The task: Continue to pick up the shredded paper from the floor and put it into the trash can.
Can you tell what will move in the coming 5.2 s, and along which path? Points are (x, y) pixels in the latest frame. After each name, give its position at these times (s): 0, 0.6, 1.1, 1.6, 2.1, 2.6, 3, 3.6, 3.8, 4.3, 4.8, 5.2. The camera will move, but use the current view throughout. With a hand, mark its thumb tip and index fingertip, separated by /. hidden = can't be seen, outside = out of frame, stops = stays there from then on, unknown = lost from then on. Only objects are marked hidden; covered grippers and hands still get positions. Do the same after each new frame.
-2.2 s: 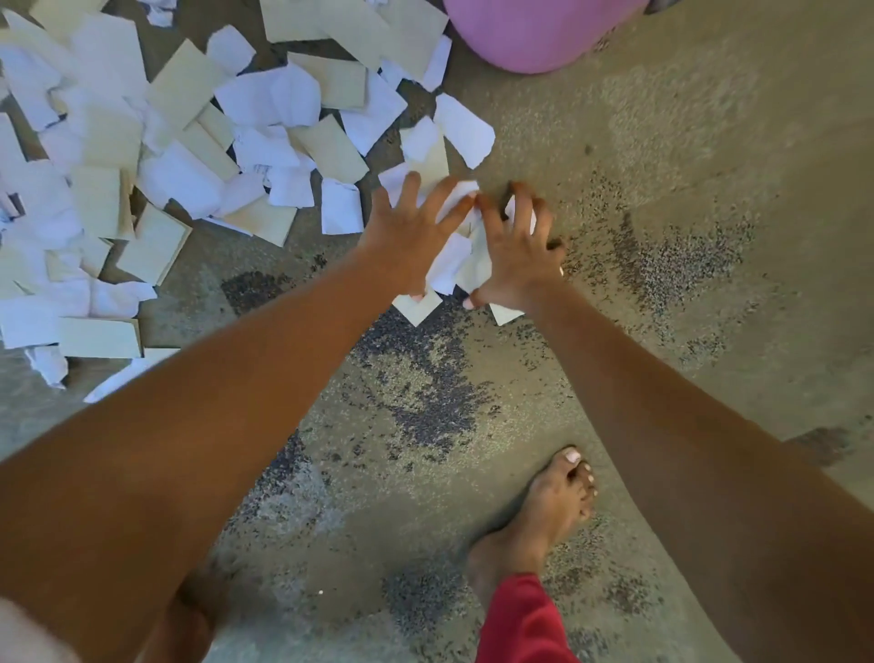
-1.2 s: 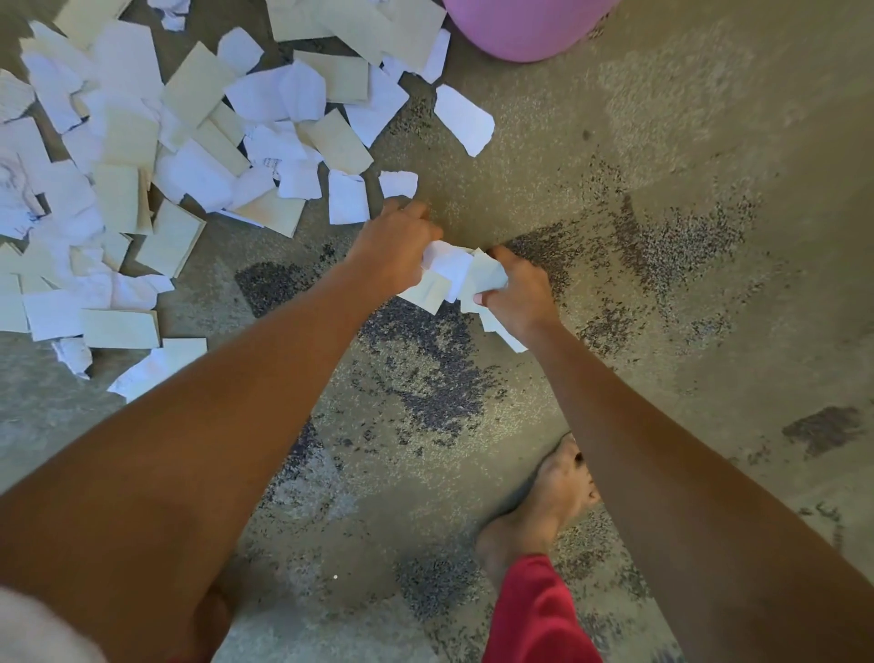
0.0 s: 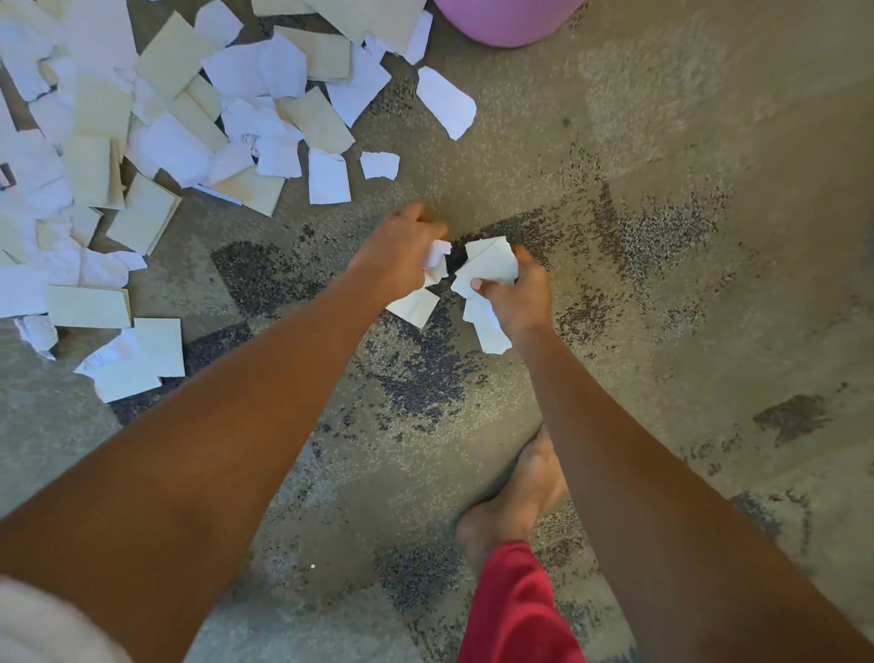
bunch of torn paper scraps: (434, 261) (362, 99) outside hidden hidden hidden hidden hidden hidden hidden hidden hidden
stack of pale paper scraps: (488, 280) (544, 107) hidden hidden hidden hidden hidden hidden hidden hidden hidden hidden
cream rectangular paper piece: (414, 306) (414, 306) (414, 306) (414, 306) (414, 306) (394, 291) (386, 313) hidden hidden hidden hidden hidden
small bunch of white and cream paper scraps: (134, 358) (134, 358) (134, 358) (134, 358) (134, 358) (134, 358) (174, 349) (192, 367) (188, 363) (198, 361) hidden hidden
handful of cream and white paper scraps: hidden hidden hidden hidden hidden hidden hidden hidden hidden hidden (11, 62) (37, 107)
left hand: (410, 265)/(432, 230) (387, 99)/(360, 73) outside outside outside (164, 292)/(172, 268) (103, 378)/(68, 351) (114, 401)/(86, 361) (108, 395)/(72, 351) (94, 366)/(86, 356) outside (26, 208)/outside
right hand: (473, 286)/(490, 264) (525, 95)/(570, 49) unknown

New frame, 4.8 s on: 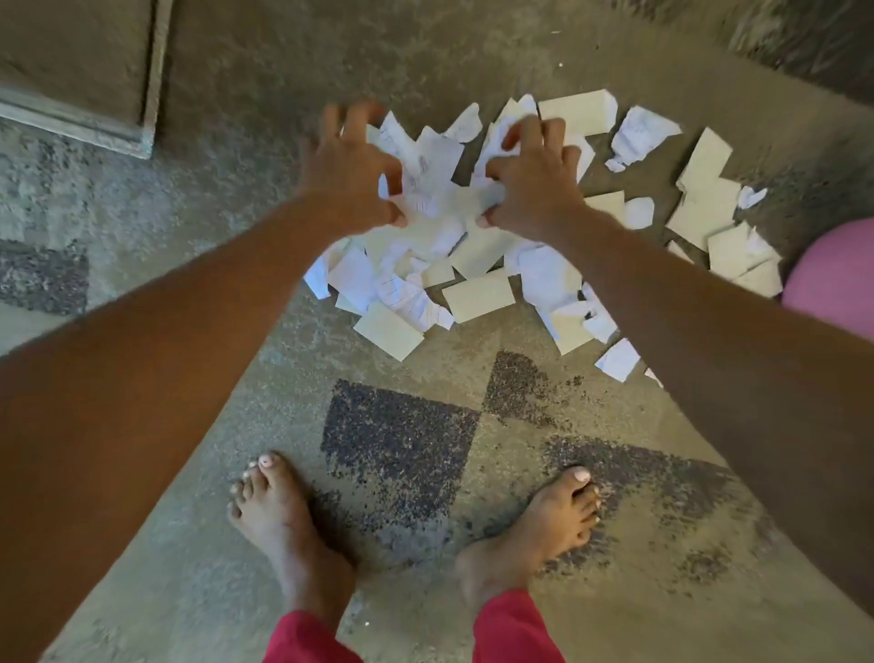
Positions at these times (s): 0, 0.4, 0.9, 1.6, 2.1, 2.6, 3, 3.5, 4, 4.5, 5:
handful of white paper scraps: (403, 161) (423, 170) (422, 254) (434, 305) (535, 272) outside outside outside hidden hidden hidden
handful of cream and white paper scraps: (503, 157) (481, 186) (471, 279) (521, 312) (747, 321) outside outside outside hidden hidden hidden
few white and cream paper scraps: hidden hidden hidden (306, 276) (306, 276) (306, 276) (306, 276) (306, 276) (306, 276) (330, 278) (351, 280)
small wad of paper scraps: hidden hidden hidden (410, 346) (410, 346) (410, 346) (410, 346) (410, 346) (410, 346) (410, 346) (381, 336)
left hand: (402, 225)/(385, 198) (403, 234)/(401, 127) (413, 294)/(424, 238) (416, 302)/(427, 290) (530, 280)/(529, 268) outside outside outside outside (429, 272)/(472, 237) (325, 329)/(355, 259)
right hand: (483, 221)/(497, 168) (487, 247)/(473, 128) (487, 322)/(467, 233) (552, 333)/(539, 285) (730, 348)/(764, 299) outside outside outside outside outside (381, 372)/(421, 303)

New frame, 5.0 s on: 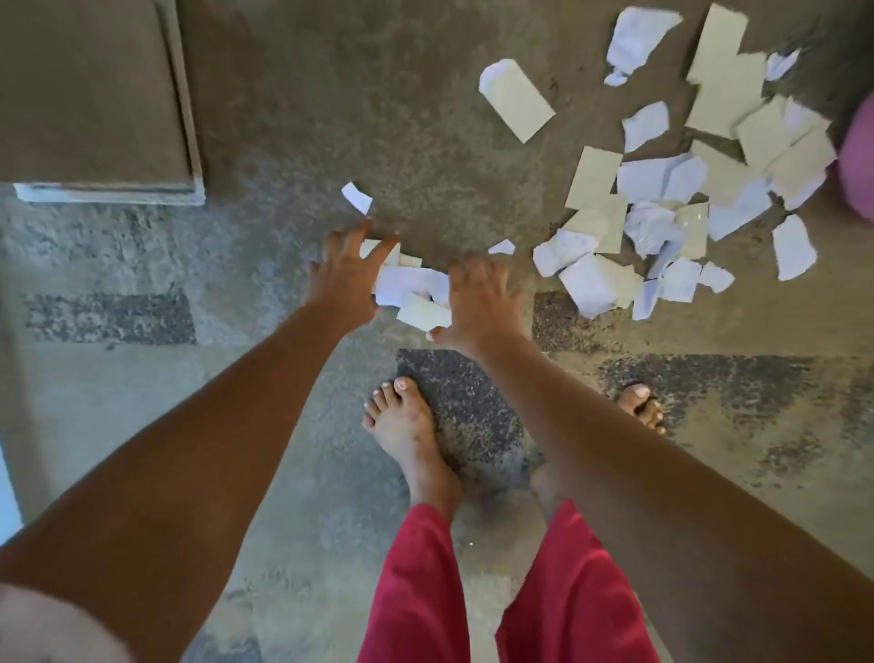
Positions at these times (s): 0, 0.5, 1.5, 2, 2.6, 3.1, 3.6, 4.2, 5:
few white and cream paper scraps: (389, 260) (402, 277) (377, 206) (388, 211) (425, 294) (448, 319) (368, 259) (297, 222) (279, 222)
small wad of paper scraps: (425, 303) (423, 307) (493, 104) (480, 109) (490, 248) (492, 262) (375, 231) (362, 243) (361, 246)
left hand: (376, 308)/(387, 241) (383, 305)/(375, 254) (373, 208)/(353, 184) (365, 197)/(359, 181) (417, 304)/(413, 267) (416, 318)/(424, 295) (337, 278)/(337, 264) (273, 232)/(262, 217) (272, 239)/(252, 231)
right hand: (431, 334)/(453, 266) (446, 325)/(445, 284) (514, 117)/(523, 92) (499, 120)/(499, 90) (500, 259)/(502, 220) (513, 269)/(519, 252) (397, 224)/(386, 204) (373, 217)/(366, 209) (371, 221)/(363, 213)

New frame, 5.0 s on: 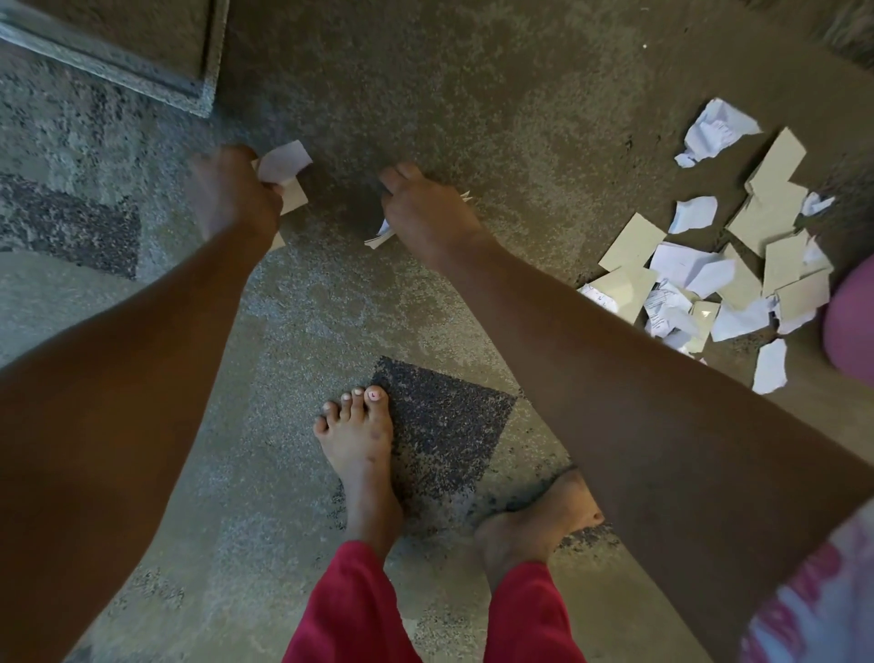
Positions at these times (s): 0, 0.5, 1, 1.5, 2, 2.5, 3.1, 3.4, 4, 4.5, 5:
few white and cream paper scraps: (283, 172) (428, 281) (648, 303) outside outside hidden hidden hidden hidden hidden hidden
small wad of paper scraps: (382, 234) (532, 317) (726, 340) outside outside hidden hidden hidden hidden hidden hidden
bunch of cream card scraps: hidden hidden hidden hidden hidden hidden hidden hidden (766, 196) (763, 209) (713, 236)
bunch of cream and white card scraps: hidden hidden hidden hidden hidden hidden hidden hidden (821, 272) (778, 270) (750, 300)
left hand: (279, 190)/(257, 172) (407, 290)/(407, 277) (651, 303)/(640, 285) outside outside outside outside (776, 200)/(797, 148) (740, 238)/(772, 171) (747, 258)/(796, 164) (678, 290)/(729, 235)
right hand: (405, 211)/(396, 199) (555, 323)/(551, 305) (759, 359)/(762, 346) outside outside outside outside (819, 301)/(852, 264) (722, 286)/(796, 226) (758, 247)/(819, 197) (695, 338)/(747, 270)

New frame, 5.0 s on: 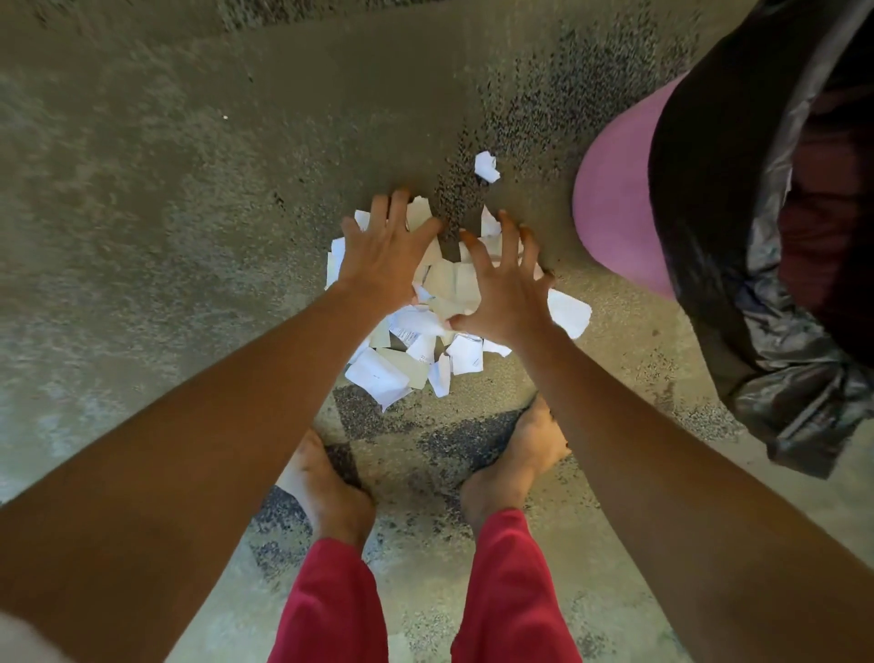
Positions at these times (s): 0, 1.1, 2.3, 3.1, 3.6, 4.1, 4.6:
bunch of cream card scraps: (410, 232) (380, 279) outside hidden hidden hidden hidden
bunch of cream and white card scraps: (485, 267) (470, 291) outside hidden hidden hidden hidden
left hand: (410, 295)/(424, 224) (384, 291)/(392, 282) outside outside (517, 135)/(538, 86) (500, 267)/(512, 152) (461, 246)/(477, 225)
right hand: (453, 327)/(468, 240) (488, 312)/(481, 281) outside outside (532, 356)/(510, 314) (577, 341)/(583, 291) (540, 332)/(546, 313)

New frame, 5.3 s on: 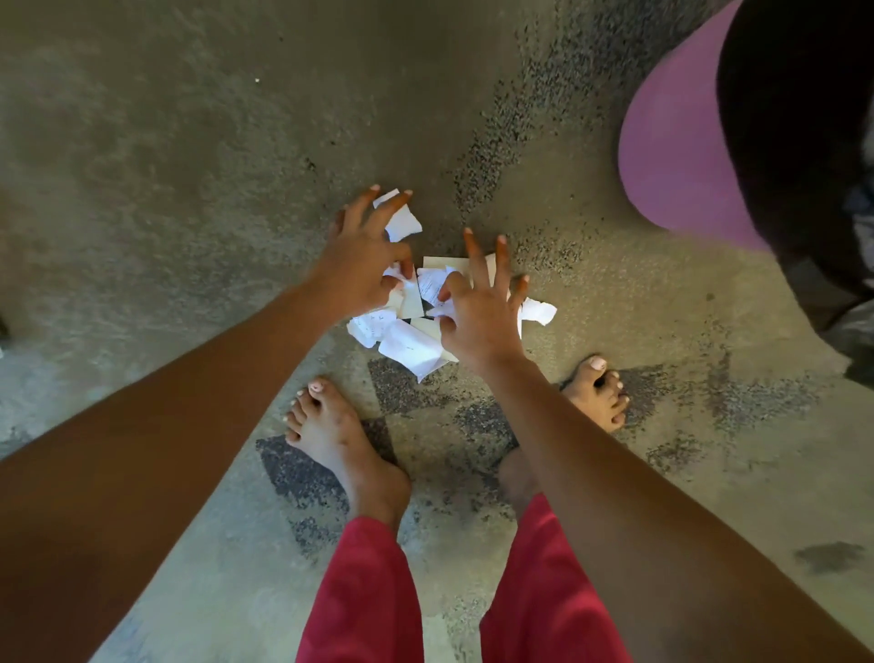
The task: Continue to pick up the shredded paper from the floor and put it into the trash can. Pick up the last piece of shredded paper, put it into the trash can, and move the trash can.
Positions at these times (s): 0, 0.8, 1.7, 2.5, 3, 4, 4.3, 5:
small bunch of card and paper scraps: (392, 284) (380, 272) (391, 299) outside hidden hidden hidden hidden
bunch of crumpled white paper scraps: (437, 294) (423, 308) (422, 319) hidden outside hidden hidden hidden
white square paper scrap: (400, 216) (411, 247) (425, 241) (425, 241) (425, 241) (425, 241) (425, 241) (392, 289)
little cluster of leftover paper scraps: hidden hidden (477, 348) (477, 348) (477, 348) (477, 348) (477, 348) (435, 343)
left hand: (387, 286)/(397, 273) (394, 330)/(413, 250) (398, 306)/(395, 295) outside outside (502, 28)/(524, 4) (422, 249)/(453, 197) (348, 339)/(395, 278)
right hand: (448, 318)/(451, 296) (417, 350)/(445, 275) (446, 317)/(429, 290) outside outside (552, 260)/(549, 225) (491, 315)/(543, 282) (422, 362)/(463, 298)

